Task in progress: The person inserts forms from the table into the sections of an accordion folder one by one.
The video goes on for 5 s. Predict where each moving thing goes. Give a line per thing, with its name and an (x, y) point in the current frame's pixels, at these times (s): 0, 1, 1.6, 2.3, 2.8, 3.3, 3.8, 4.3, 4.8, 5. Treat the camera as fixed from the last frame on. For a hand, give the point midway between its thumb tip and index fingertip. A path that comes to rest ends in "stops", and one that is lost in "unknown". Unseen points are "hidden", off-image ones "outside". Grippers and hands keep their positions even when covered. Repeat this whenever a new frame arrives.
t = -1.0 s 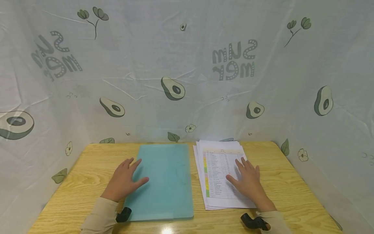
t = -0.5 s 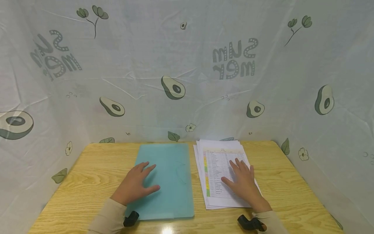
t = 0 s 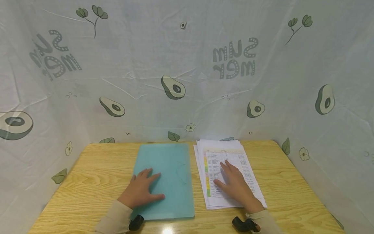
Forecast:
translucent teal accordion folder: (162, 181) (167, 177) stops
left hand: (166, 185) (173, 181) (191, 198) (198, 199) (195, 197) (191, 190) (193, 193) (192, 190) (190, 184) (190, 177)
right hand: (221, 171) (200, 180) (197, 184) (198, 184) (203, 184) (198, 190) (196, 191) (199, 197) stops

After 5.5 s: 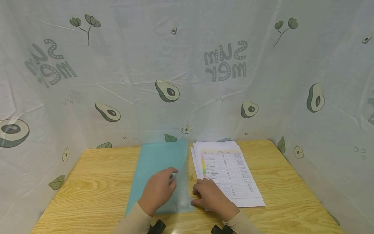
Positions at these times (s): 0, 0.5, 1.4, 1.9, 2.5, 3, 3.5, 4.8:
left hand: (180, 174) (167, 165) (153, 163) (148, 152) (147, 153) stops
right hand: (196, 200) (196, 200) (195, 199) (198, 196) (198, 193) (200, 190) (201, 189) (208, 182)

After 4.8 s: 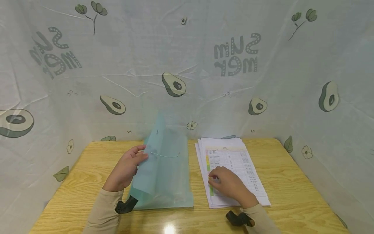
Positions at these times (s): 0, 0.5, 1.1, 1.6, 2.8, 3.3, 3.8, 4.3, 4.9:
left hand: (152, 151) (154, 151) (154, 151) (154, 151) (154, 148) (155, 148) (158, 149) (157, 161) (156, 164)
right hand: (213, 180) (218, 175) (223, 171) (237, 167) (254, 171) (256, 171) (255, 165) stops

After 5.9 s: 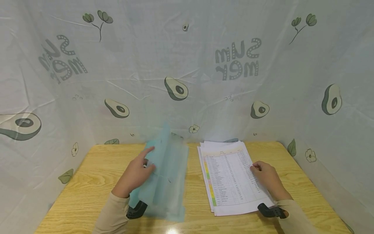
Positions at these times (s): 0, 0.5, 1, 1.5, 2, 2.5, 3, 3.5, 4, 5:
printed form with colored margin: (233, 177) (234, 176) (235, 172) (233, 167) (234, 162) (234, 158) (231, 158) (228, 158) (224, 158) (213, 159)
right hand: (255, 168) (256, 166) (258, 161) (258, 159) (260, 156) (261, 154) (258, 153) (256, 152) (251, 151) (240, 151)

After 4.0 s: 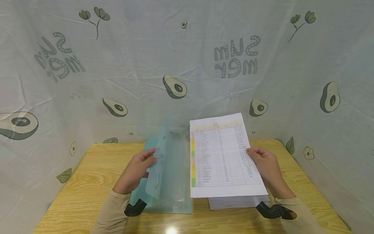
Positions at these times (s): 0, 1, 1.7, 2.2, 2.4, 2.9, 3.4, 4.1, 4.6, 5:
printed form with colored margin: (223, 157) (212, 158) (205, 159) (200, 158) (197, 158) (191, 158) (185, 159) (177, 162) stops
right hand: (250, 149) (238, 149) (231, 150) (225, 148) (223, 148) (218, 148) (211, 148) (199, 153) (196, 153) (199, 162)

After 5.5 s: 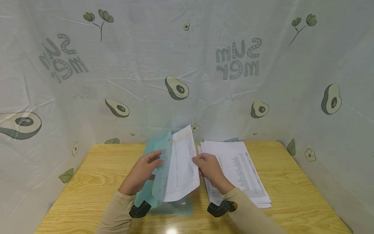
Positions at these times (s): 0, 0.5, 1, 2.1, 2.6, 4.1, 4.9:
printed form with colored margin: (174, 166) (176, 167) (177, 163) (169, 167) (164, 168) (158, 170) (160, 169)
right hand: (197, 160) (197, 158) (201, 154) (193, 159) (188, 161) (178, 162) (231, 163)

